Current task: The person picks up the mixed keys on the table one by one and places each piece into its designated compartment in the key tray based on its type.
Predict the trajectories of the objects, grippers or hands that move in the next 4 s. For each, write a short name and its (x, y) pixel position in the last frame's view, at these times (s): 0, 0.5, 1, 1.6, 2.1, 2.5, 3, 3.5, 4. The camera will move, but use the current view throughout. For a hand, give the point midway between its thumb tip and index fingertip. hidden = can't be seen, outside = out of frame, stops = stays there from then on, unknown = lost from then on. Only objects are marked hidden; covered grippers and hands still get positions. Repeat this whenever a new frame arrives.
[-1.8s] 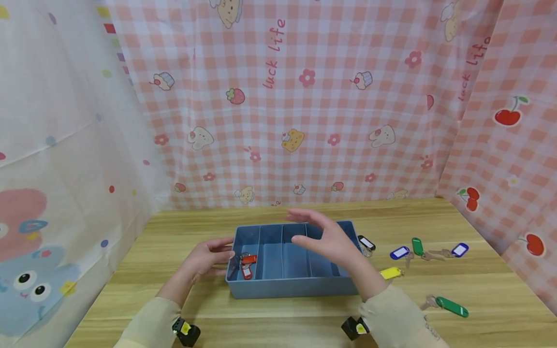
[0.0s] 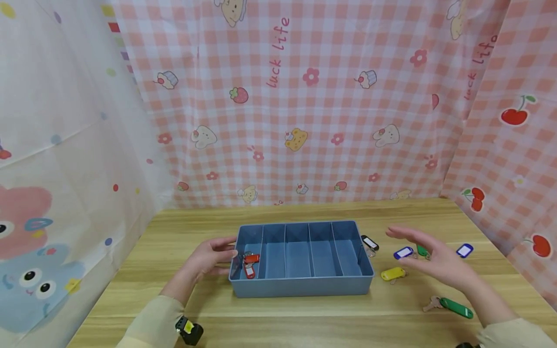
right hand: (385, 240) (399, 252) (414, 268) (426, 288) (430, 295) (433, 298) (432, 299) (433, 298) (433, 287)

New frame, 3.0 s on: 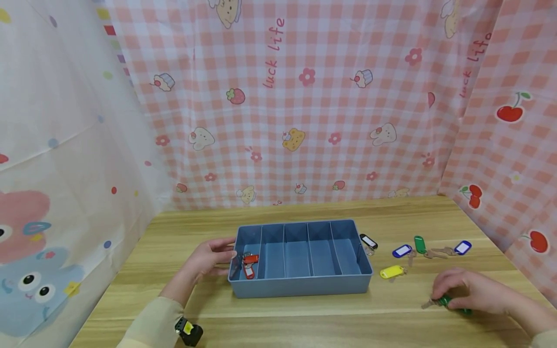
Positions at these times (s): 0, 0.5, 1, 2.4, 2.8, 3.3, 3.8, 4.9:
key with green tag: (446, 303) (451, 305) (450, 299) (427, 254) (409, 247) (392, 239) (375, 233) (339, 228)
right hand: (431, 296) (432, 296) (432, 285) (415, 240) (398, 232) (381, 225) (365, 218) (328, 214)

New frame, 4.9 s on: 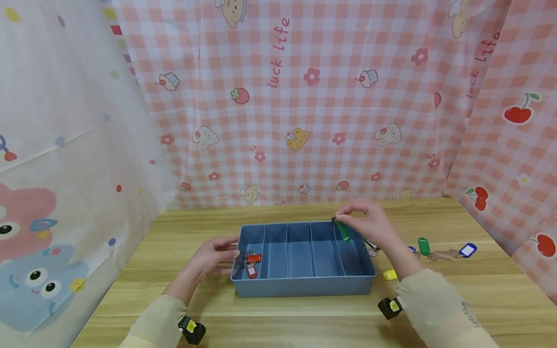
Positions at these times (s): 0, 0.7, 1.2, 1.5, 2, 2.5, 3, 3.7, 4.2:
key with green tag: (342, 229) (307, 230) (291, 232) (284, 233) (278, 236) (281, 250) stops
right hand: (332, 215) (302, 219) (286, 220) (278, 221) (272, 223) (272, 222) (273, 220) (282, 222) (296, 224)

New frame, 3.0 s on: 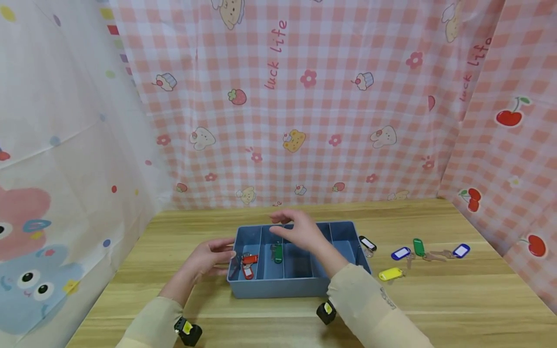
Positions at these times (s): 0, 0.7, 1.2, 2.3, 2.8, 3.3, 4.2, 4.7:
right hand: (269, 220) (279, 223) (293, 225) (331, 235) (352, 236) (372, 236) (405, 236) (413, 238)

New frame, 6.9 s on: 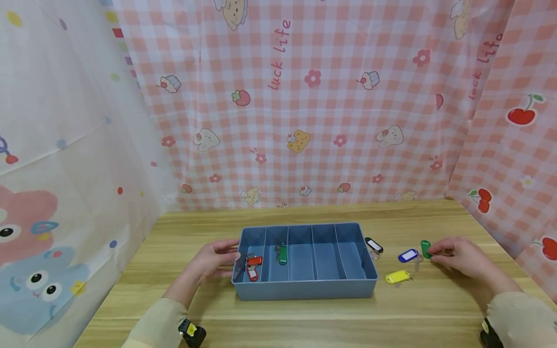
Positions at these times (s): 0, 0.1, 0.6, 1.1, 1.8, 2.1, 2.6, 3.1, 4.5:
key with green tag: (426, 250) (426, 250) (428, 252) (431, 251) (434, 251) (435, 249) (427, 247) (415, 243) (365, 231)
right hand: (420, 253) (420, 253) (422, 253) (427, 250) (429, 241) (430, 238) (423, 235) (409, 231) (362, 218)

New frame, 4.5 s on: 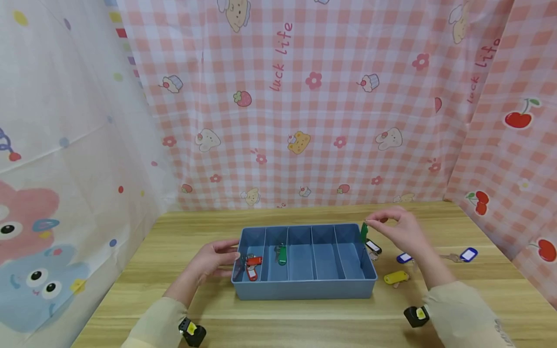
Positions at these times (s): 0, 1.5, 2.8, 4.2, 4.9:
key with green tag: (365, 231) (309, 238) (279, 249) (271, 264) (271, 264)
right hand: (361, 219) (305, 226) (276, 237) (275, 238) (288, 238)

